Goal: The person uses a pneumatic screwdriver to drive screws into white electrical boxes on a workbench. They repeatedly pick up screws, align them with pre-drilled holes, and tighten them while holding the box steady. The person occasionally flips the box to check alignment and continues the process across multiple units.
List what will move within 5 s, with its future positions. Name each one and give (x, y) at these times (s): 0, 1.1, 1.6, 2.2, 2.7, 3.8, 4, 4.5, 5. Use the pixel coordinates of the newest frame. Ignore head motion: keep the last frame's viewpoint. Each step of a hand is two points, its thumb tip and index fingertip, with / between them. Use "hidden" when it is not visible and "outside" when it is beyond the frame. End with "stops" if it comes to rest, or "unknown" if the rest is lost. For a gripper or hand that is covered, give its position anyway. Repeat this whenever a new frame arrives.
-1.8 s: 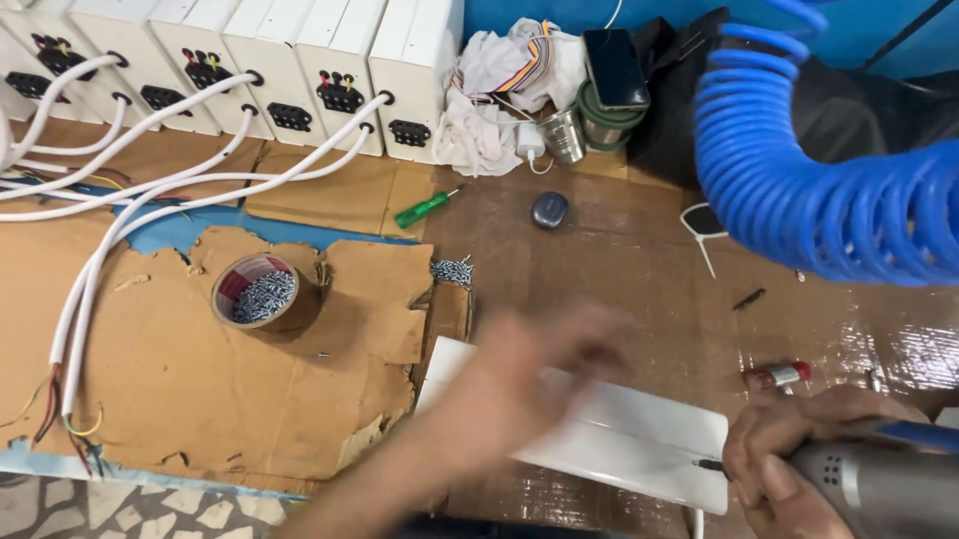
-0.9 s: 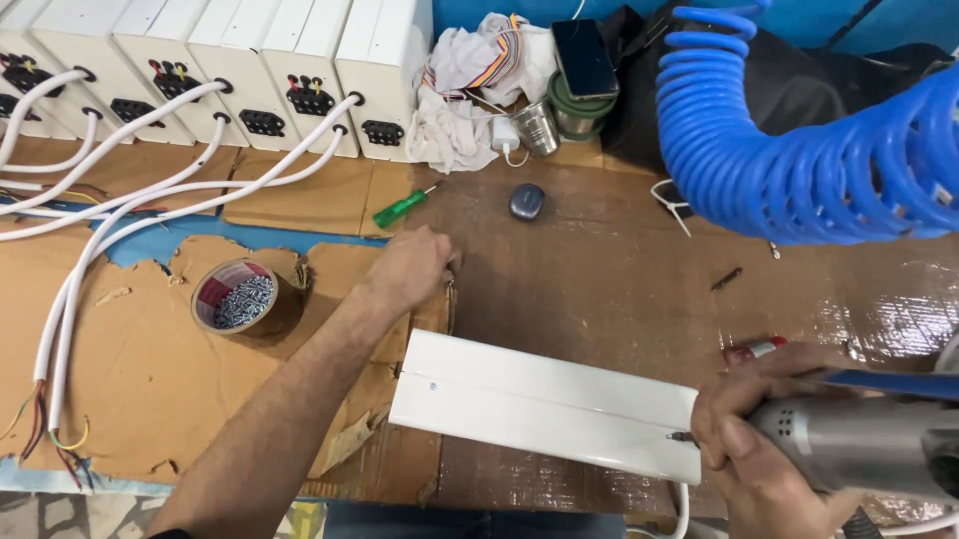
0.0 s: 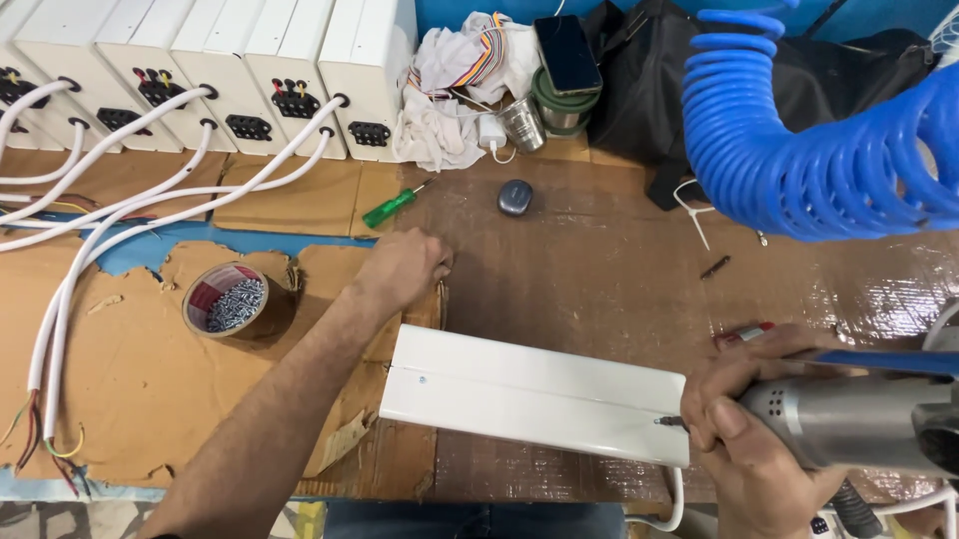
silver pneumatic screwdriver with blue hose: (847, 422) (856, 404) (832, 411) (851, 418) (846, 415) (864, 426) (863, 419) (880, 400) (865, 411)
white metal electrical box: (535, 397) (516, 373) (513, 377) (516, 377) (516, 377) (513, 364) (514, 366) (521, 368) (521, 377)
left hand: (443, 268)/(437, 268) (658, 423)/(648, 407) (652, 422)/(650, 407) (648, 425)/(651, 404) (649, 425)/(649, 405) (656, 417)/(646, 404) stops
right hand: (712, 395)/(784, 327) (712, 399)/(762, 339) (709, 408)/(791, 325) (718, 389)/(764, 364) (719, 383)/(839, 293) (733, 408)/(765, 364) (740, 401)/(769, 326) (742, 389)/(766, 345) (718, 391)/(739, 348)

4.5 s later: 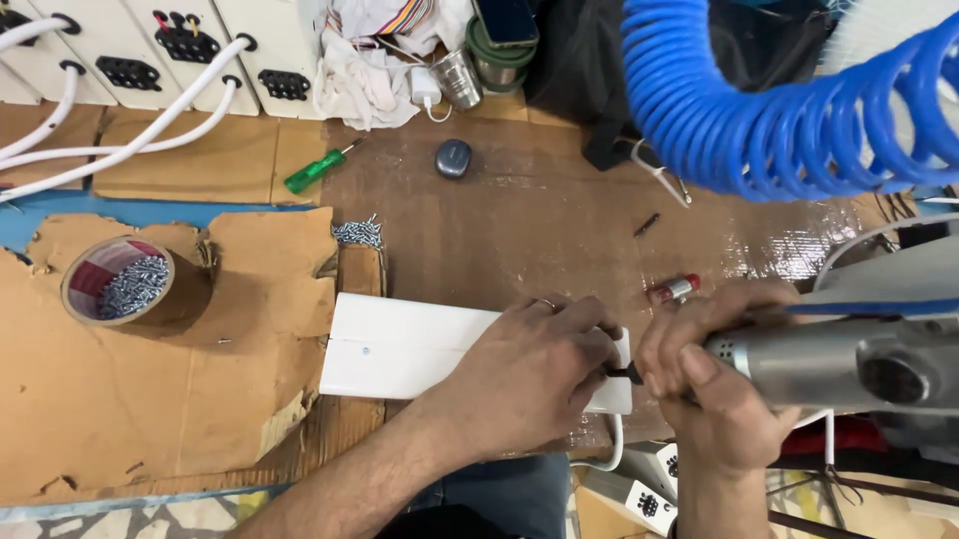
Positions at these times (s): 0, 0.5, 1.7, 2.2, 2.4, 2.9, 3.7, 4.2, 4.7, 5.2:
silver pneumatic screwdriver with blue hose: (817, 362) (804, 374) (933, 412) (711, 398) (741, 371) (801, 292) (737, 308) (721, 285) (780, 331) (702, 319)
white metal electrical box: (470, 353) (470, 361) (478, 363) (517, 391) (517, 391) (468, 364) (462, 356) (459, 355) (488, 364) (475, 366)
left hand: (602, 384)/(598, 375) (603, 388)/(601, 373) (598, 376)/(600, 369) (807, 427)/(852, 377) (805, 451)/(814, 388) (596, 401)/(593, 367) (595, 391)/(585, 352) (602, 385)/(592, 353) (605, 348)/(601, 327) (292, 236)/(299, 220)
right hand: (692, 359)/(712, 314) (670, 363)/(688, 318) (864, 390)/(844, 355) (654, 428)/(663, 399) (659, 410)/(659, 388) (688, 303)/(728, 240) (660, 372)/(619, 292) (626, 359)/(609, 280) (798, 324)/(772, 310) (679, 319)/(654, 277)

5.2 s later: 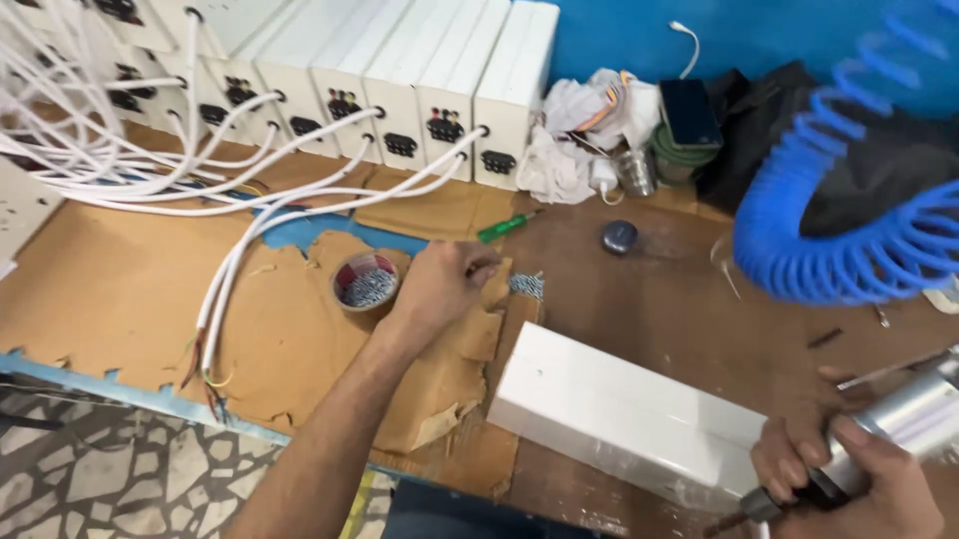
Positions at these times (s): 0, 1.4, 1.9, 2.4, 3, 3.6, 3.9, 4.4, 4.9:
silver pneumatic screwdriver with blue hose: (884, 437) (866, 437) outside outside outside outside outside outside outside
white metal electrical box: (629, 419) (629, 419) (629, 419) (629, 419) (629, 419) (633, 400) (625, 402) (623, 399) (636, 396)
small metal screw: hidden hidden (776, 475) (764, 470) (777, 454) hidden hidden hidden hidden
left hand: (489, 269)/(496, 258) (589, 327)/(604, 297) (763, 479)/(793, 444) (757, 477)/(778, 434) (774, 468)/(796, 406) (757, 485)/(785, 401) (750, 468)/(780, 400) (751, 464)/(773, 390) (774, 465)/(801, 372)
right hand: (854, 429)/(828, 381) (804, 446)/(785, 383) outside outside outside (891, 423)/outside (861, 429)/(917, 378) (858, 450)/(920, 395) (852, 446)/(906, 397)

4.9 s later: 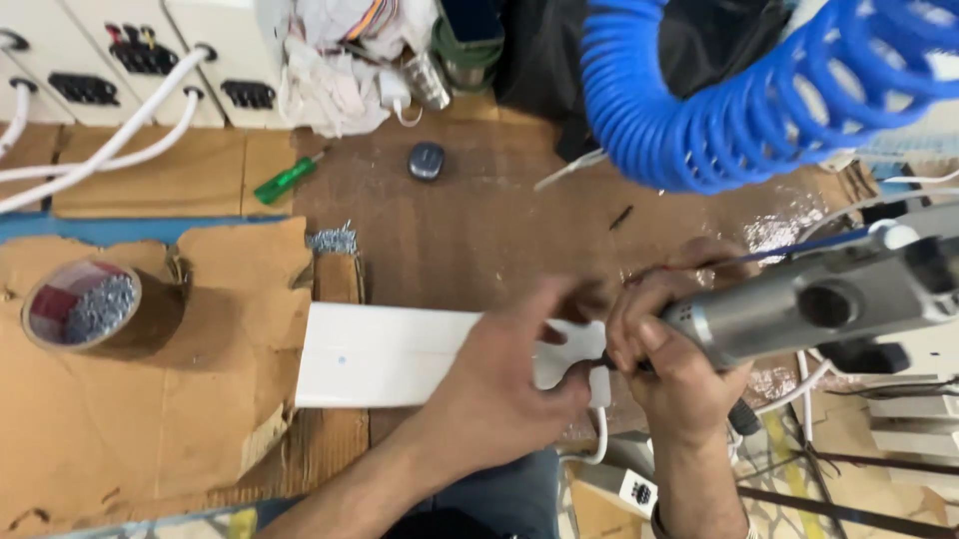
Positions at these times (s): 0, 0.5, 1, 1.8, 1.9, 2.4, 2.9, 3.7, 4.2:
silver pneumatic screwdriver with blue hose: (779, 311) (832, 302) (803, 322) (766, 347) (766, 351) (763, 350) (757, 346) (784, 335) (770, 329)
white metal electrical box: (453, 356) (453, 356) (453, 356) (448, 355) (451, 355) (454, 356) (455, 355) (452, 369) (460, 376)
left hand: (591, 378)/(598, 279) (906, 372)/(843, 248) (578, 397)/(597, 298) (568, 378)/(600, 294) (569, 383)/(601, 297) (568, 383)/(599, 296) (567, 377)/(599, 299) (563, 367)/(591, 299) (539, 409)/(584, 371)
right hand: (648, 336)/(681, 274) (725, 302)/(725, 265) (664, 337)/(725, 240) (651, 349)/(687, 312) (655, 353)/(705, 274) (658, 351)/(699, 302) (655, 356)/(691, 315) (664, 318)/(705, 252) (701, 314)/(718, 324)

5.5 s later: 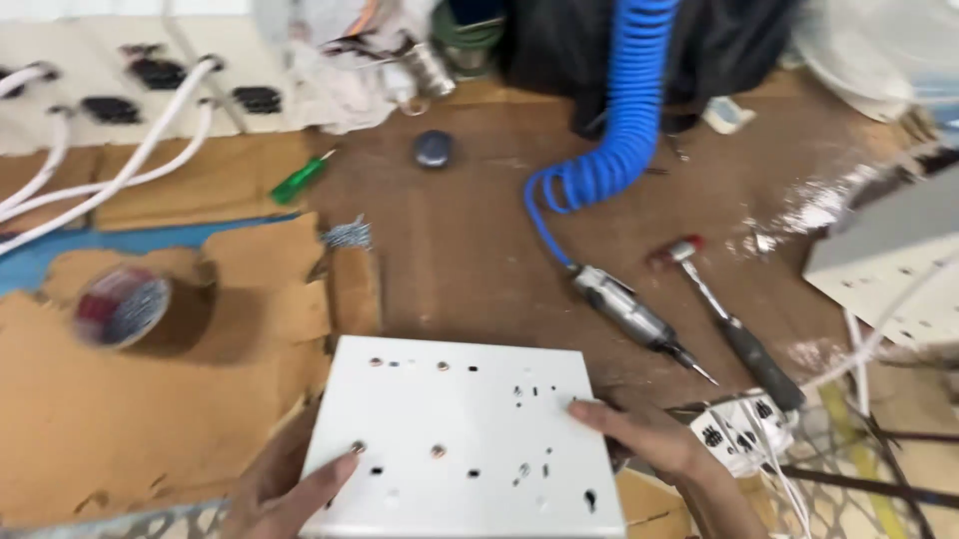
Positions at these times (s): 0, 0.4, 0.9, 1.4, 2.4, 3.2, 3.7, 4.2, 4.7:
silver pneumatic screwdriver with blue hose: (626, 310) (626, 310) (626, 310) (626, 310) (626, 310) (620, 310) (707, 313) (748, 349) (586, 353)
white metal electrical box: (462, 442) (492, 367) (492, 379) (448, 387) (474, 387) (457, 381) (463, 389) stops
left hand: (343, 462)/(332, 408) (406, 433)/(368, 318) (426, 439)/(369, 307) (494, 438)/(474, 330) (510, 433)/(479, 328) (514, 434)/(483, 326) (152, 312)/(166, 295) (148, 311)/(154, 295) (299, 376)/(316, 367)
right hand: (575, 407)/(573, 412) (588, 428)/(622, 339) (585, 447)/(615, 329) (519, 440)/(531, 335) (561, 448)/(590, 326) (632, 331)/(656, 298) (646, 272)/(676, 246) (758, 325)/(765, 314) (599, 335)/(597, 284)

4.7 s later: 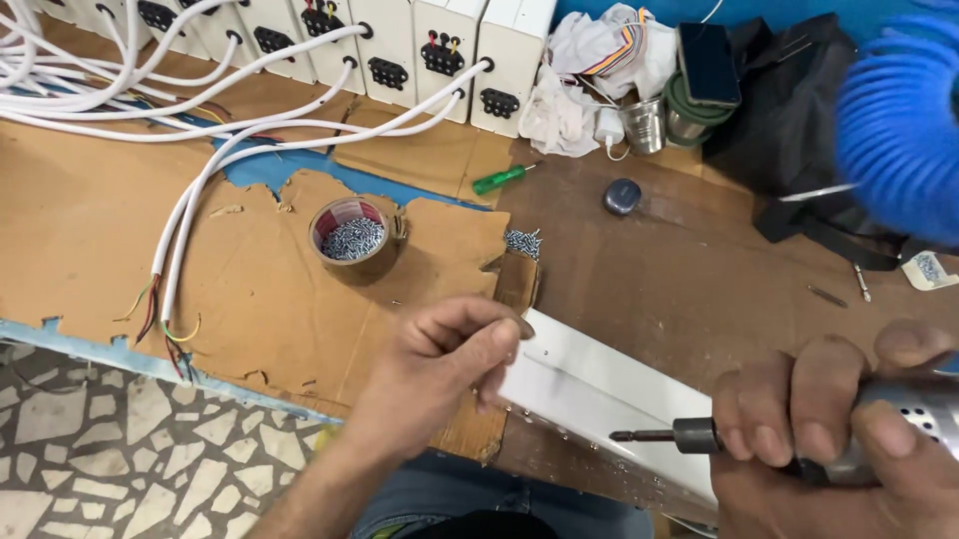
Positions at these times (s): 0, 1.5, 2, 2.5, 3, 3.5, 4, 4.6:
silver pneumatic screwdriver with blue hose: (884, 431) (844, 380) (863, 317) (860, 251) (908, 222) outside (834, 142) (738, 137)
white metal electrical box: (614, 401) (614, 401) (614, 401) (647, 408) (678, 413) (702, 351) (676, 348) (673, 352)
small metal screw: hidden (566, 375) (582, 348) (598, 342) (644, 325) (702, 295) (624, 286) (588, 282)
left hand: (503, 335)/(514, 333) (550, 380)/(569, 367) (589, 357)/(585, 322) (612, 377)/(568, 276) (620, 429)/(610, 311) (638, 374)/(637, 282) (630, 361)/(589, 264) (622, 308)/(602, 249)
right hand: (887, 421)/(883, 374) (811, 367)/(853, 308) (785, 289)/(813, 241) (750, 232)/(773, 191) (751, 202)/(789, 166) (881, 161)/(912, 105) (702, 153)/(718, 109) (635, 169)/(649, 123)

